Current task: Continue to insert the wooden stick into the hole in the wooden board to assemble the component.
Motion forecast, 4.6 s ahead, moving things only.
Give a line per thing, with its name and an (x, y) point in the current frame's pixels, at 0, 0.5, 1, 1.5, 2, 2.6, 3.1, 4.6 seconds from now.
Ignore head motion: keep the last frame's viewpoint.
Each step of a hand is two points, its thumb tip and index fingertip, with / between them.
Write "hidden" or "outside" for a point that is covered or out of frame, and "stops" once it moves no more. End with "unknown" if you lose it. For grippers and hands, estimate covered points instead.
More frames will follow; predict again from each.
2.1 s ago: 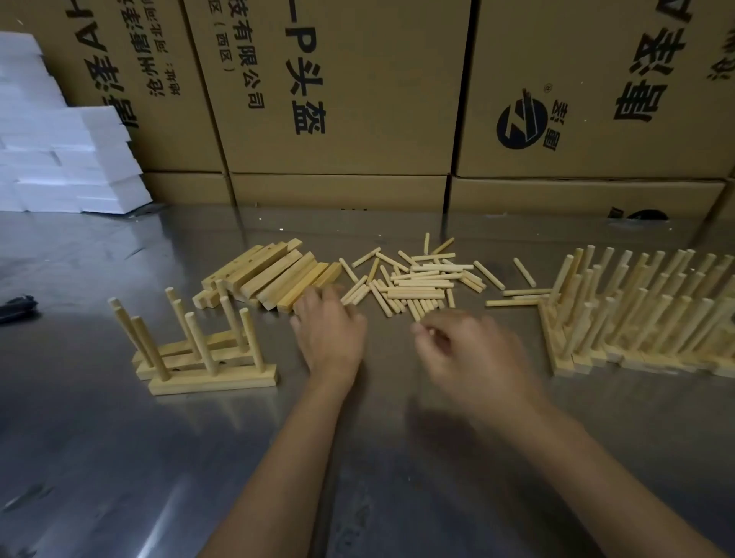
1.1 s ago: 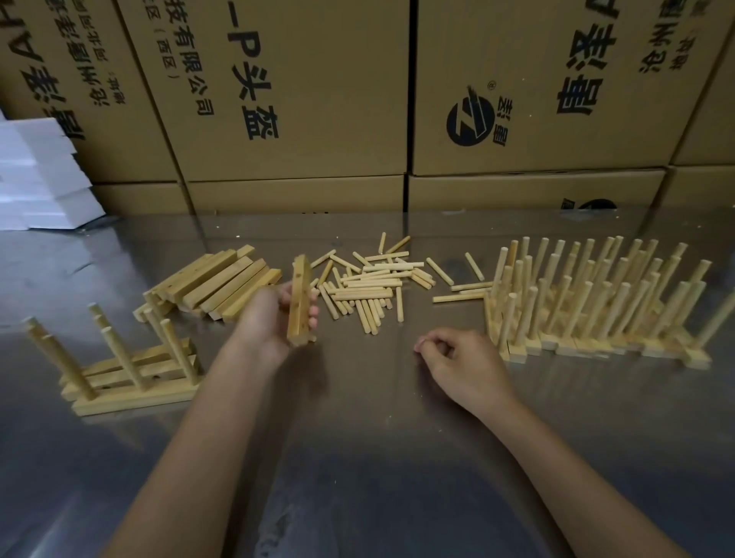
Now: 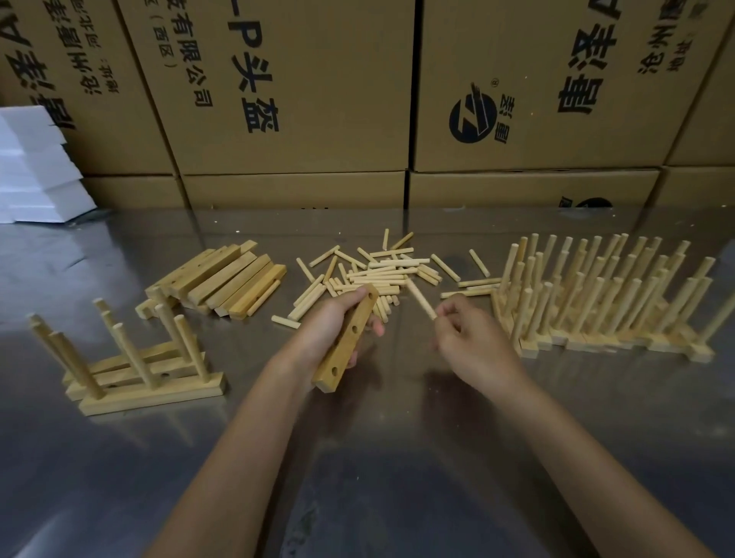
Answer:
wooden board with holes: (346, 339) (356, 347) (363, 355) (354, 355) (290, 317) (292, 313) (372, 336) (357, 340)
thin wooden stick: (421, 299) (418, 311) (421, 323) (425, 322) (304, 249) (304, 240) (424, 275) (410, 294)
thin wooden stick: hidden hidden hidden hidden hidden hidden (423, 315) (400, 329)
left hand: (365, 288)/(386, 319) (386, 295)/(392, 321) (394, 301)/(410, 309) (384, 306)/(396, 322) (283, 277)/(301, 284) (282, 273)/(301, 278) (379, 291)/(397, 309) (364, 290)/(373, 293)
right hand: (437, 315)/(430, 322) (430, 316)/(425, 321) (429, 323)/(423, 333) (416, 315)/(417, 318) (341, 351)/(344, 346) (373, 339)/(383, 336) (402, 317)/(398, 320) (407, 328)/(399, 327)

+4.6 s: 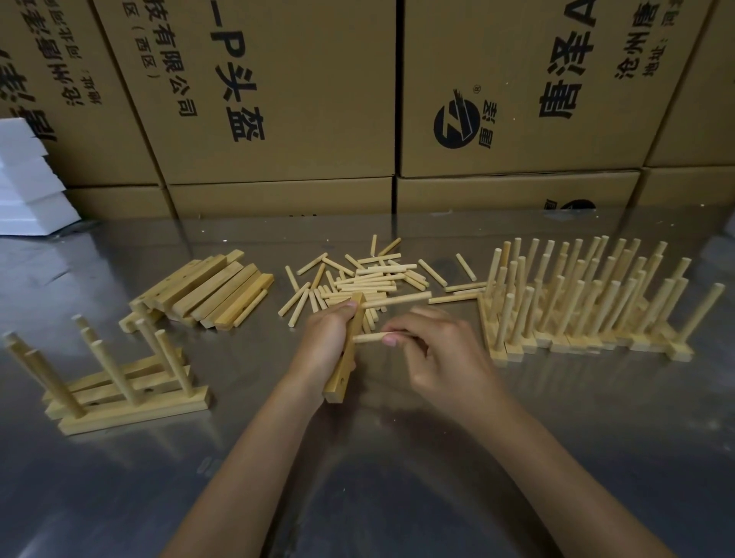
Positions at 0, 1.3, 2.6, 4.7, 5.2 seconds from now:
wooden board with holes: (343, 349) (299, 331) (321, 330) (153, 426) (127, 403)
thin wooden stick: (396, 300) (331, 277) (361, 274) (73, 398) (49, 372)
thin wooden stick: (385, 337) (335, 306) (362, 307) (142, 388) (116, 366)
thin wooden stick: hidden hidden (357, 349) (202, 377) (173, 356)
left hand: (350, 298)/(359, 300) (287, 291)/(299, 283) (317, 285)/(331, 276) unknown
right hand: (392, 335)/(384, 335) (383, 328)/(377, 328) (365, 351)/(354, 349) (218, 418)/(234, 418) (186, 394)/(199, 382)

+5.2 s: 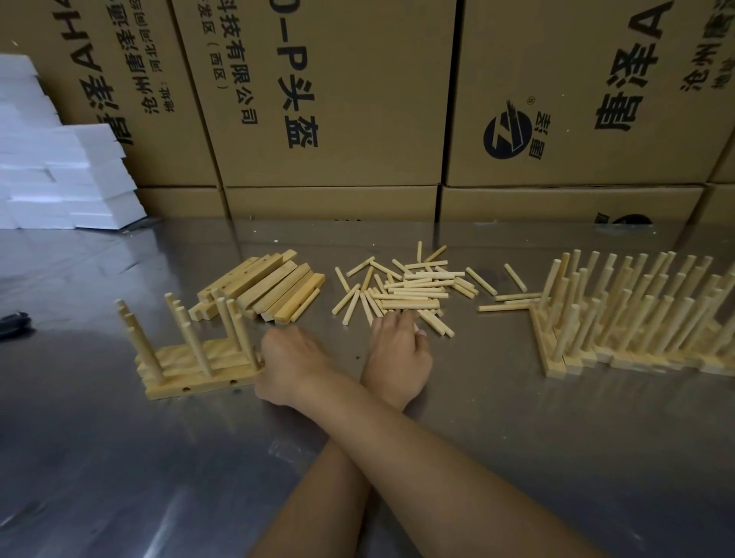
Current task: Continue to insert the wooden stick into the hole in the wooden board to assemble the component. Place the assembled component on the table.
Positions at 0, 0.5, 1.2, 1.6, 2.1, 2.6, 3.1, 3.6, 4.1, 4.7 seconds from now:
wooden board with holes: (297, 298) (297, 298) (328, 290) (364, 305) (319, 317) (339, 315) (322, 317) (344, 322) (410, 351) (433, 353)
thin wooden stick: hidden hidden hidden hidden hidden hidden hidden (396, 307) (460, 327) (484, 335)
right hand: (256, 379)/(267, 369) (418, 312)/(403, 310) (476, 338)/(460, 337) (478, 341)/(462, 338) (381, 326)/(374, 319) (390, 315)/(391, 314) (398, 330)/(400, 330) (402, 319)/(407, 313) (473, 331)/(468, 338) (493, 325)/(481, 354)

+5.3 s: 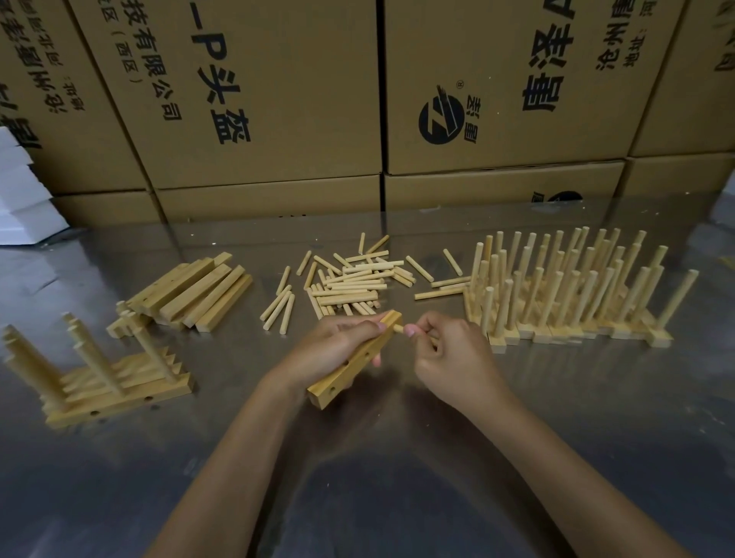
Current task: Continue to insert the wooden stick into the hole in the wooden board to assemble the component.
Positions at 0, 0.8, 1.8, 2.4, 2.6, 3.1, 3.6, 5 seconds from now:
wooden board with holes: (354, 359) (356, 365) (321, 336) (317, 330) (313, 332) (330, 333) (359, 345) (351, 342)
thin wooden stick: (409, 333) (418, 316) (350, 273) (332, 264) (325, 266) (340, 266) (379, 266) (355, 267)
thin wooden stick: hidden hidden hidden (392, 327) (396, 335) (390, 297) (370, 299) (355, 296)
left hand: (385, 321)/(399, 314) (389, 333)/(393, 352) (331, 313)/(349, 311) (316, 306)/(333, 303) (313, 308)/(332, 304) (332, 311)/(350, 306) (365, 313)/(384, 312) (352, 318)/(373, 312)
right hand: (409, 328)/(413, 344) (403, 311)/(411, 326) (416, 340)/(399, 331) (406, 334)/(403, 335) (397, 341)/(403, 342) (370, 301)/(369, 293) (362, 294)/(361, 304) (370, 300)/(369, 284)

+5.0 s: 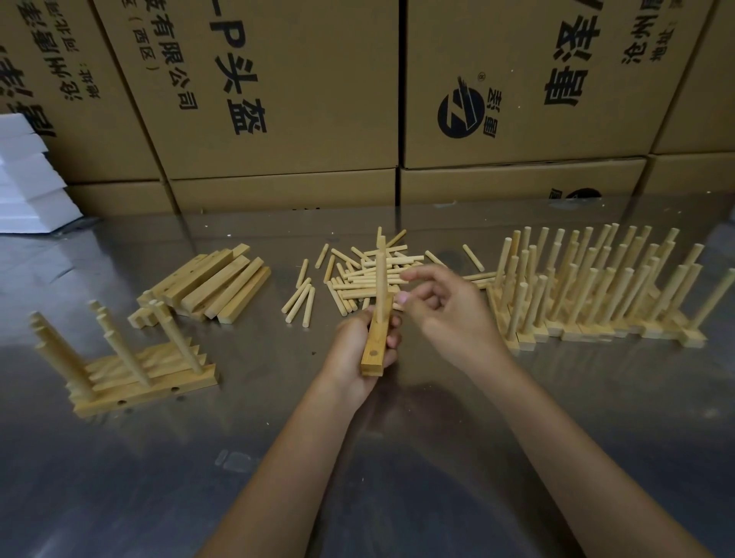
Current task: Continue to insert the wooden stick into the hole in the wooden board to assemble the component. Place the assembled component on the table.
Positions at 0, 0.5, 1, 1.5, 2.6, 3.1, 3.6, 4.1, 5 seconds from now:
wooden board with holes: (377, 336) (347, 326) (349, 326) (357, 330) (356, 337) (355, 336) (357, 324) (389, 311) (574, 366)
thin wooden stick: (381, 260) (347, 256) (350, 257) (360, 257) (363, 258) (361, 258) (352, 257) (359, 256) (530, 330)
thin wooden stick: (381, 290) (348, 283) (351, 283) (359, 283) (362, 285) (359, 283) (355, 285) (392, 271) (585, 329)
thin wooden stick: (395, 328) (395, 328) (399, 298) (373, 304) (353, 318) (354, 315) (360, 312) (433, 289) (649, 332)
left hand: (378, 312)/(399, 306) (346, 307)/(362, 296) (347, 308)/(361, 297) (356, 300)/(376, 300) (360, 304)/(373, 304) (355, 298)/(374, 296) (347, 305)/(367, 305) (358, 300)/(362, 286) (527, 373)/(513, 378)
right hand: (400, 294)/(400, 278) (424, 318)/(434, 304) (407, 287)/(403, 278) (374, 284)/(371, 280) (352, 301)/(341, 294) (350, 304)/(345, 298) (343, 352)/(378, 364) (415, 333)/(430, 346) (625, 370)/(628, 373)

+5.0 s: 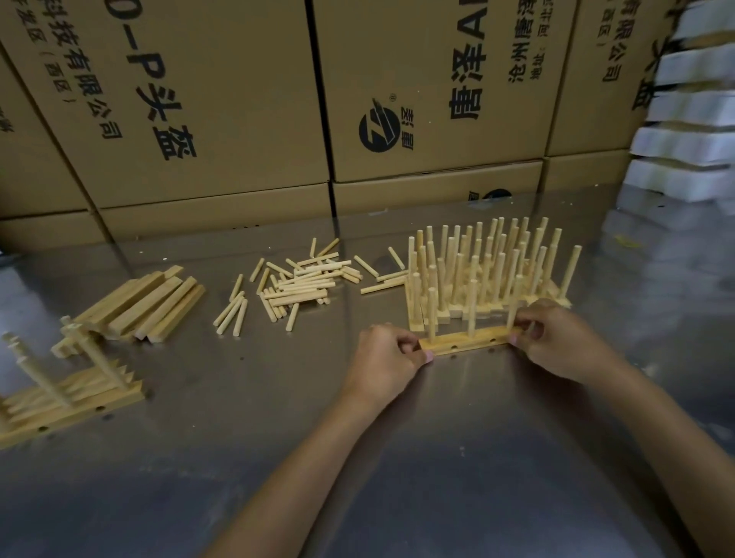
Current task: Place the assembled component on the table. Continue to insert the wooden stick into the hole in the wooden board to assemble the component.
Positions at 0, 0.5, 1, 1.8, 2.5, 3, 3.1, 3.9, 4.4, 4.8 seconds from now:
wooden board with holes: (471, 341) (519, 326) stops
wooden board with holes: (177, 313) (177, 313) (177, 313) (197, 317) (222, 331) (233, 337) (239, 342) (271, 335) (276, 341) (249, 328)
thin wooden stick: (433, 314) (484, 297) stops
thin wooden stick: (472, 307) (527, 294) stops
thin wooden stick: (514, 303) (570, 289) stops
thin wooden stick: (293, 316) (293, 316) (293, 316) (293, 316) (293, 316) (294, 316) (304, 326) (319, 298) (330, 306) (288, 274)
left hand: (429, 350)/(418, 356) (482, 329)/(467, 325) (361, 321)/(356, 343) (210, 319)/(192, 312) (219, 298)/(247, 291) (228, 299)/(255, 298) (238, 303)/(262, 305) (288, 285)/(301, 272) (297, 293)/(312, 278) (248, 282)/(261, 274)
right hand: (509, 338)/(511, 340) (573, 344)/(564, 345) (378, 353)/(377, 357) (318, 326)/(310, 323) (309, 331)/(301, 325) (306, 324)/(310, 327) (323, 330)/(321, 337) (334, 306)/(325, 313) (333, 311)/(330, 322) (327, 313)/(336, 279)

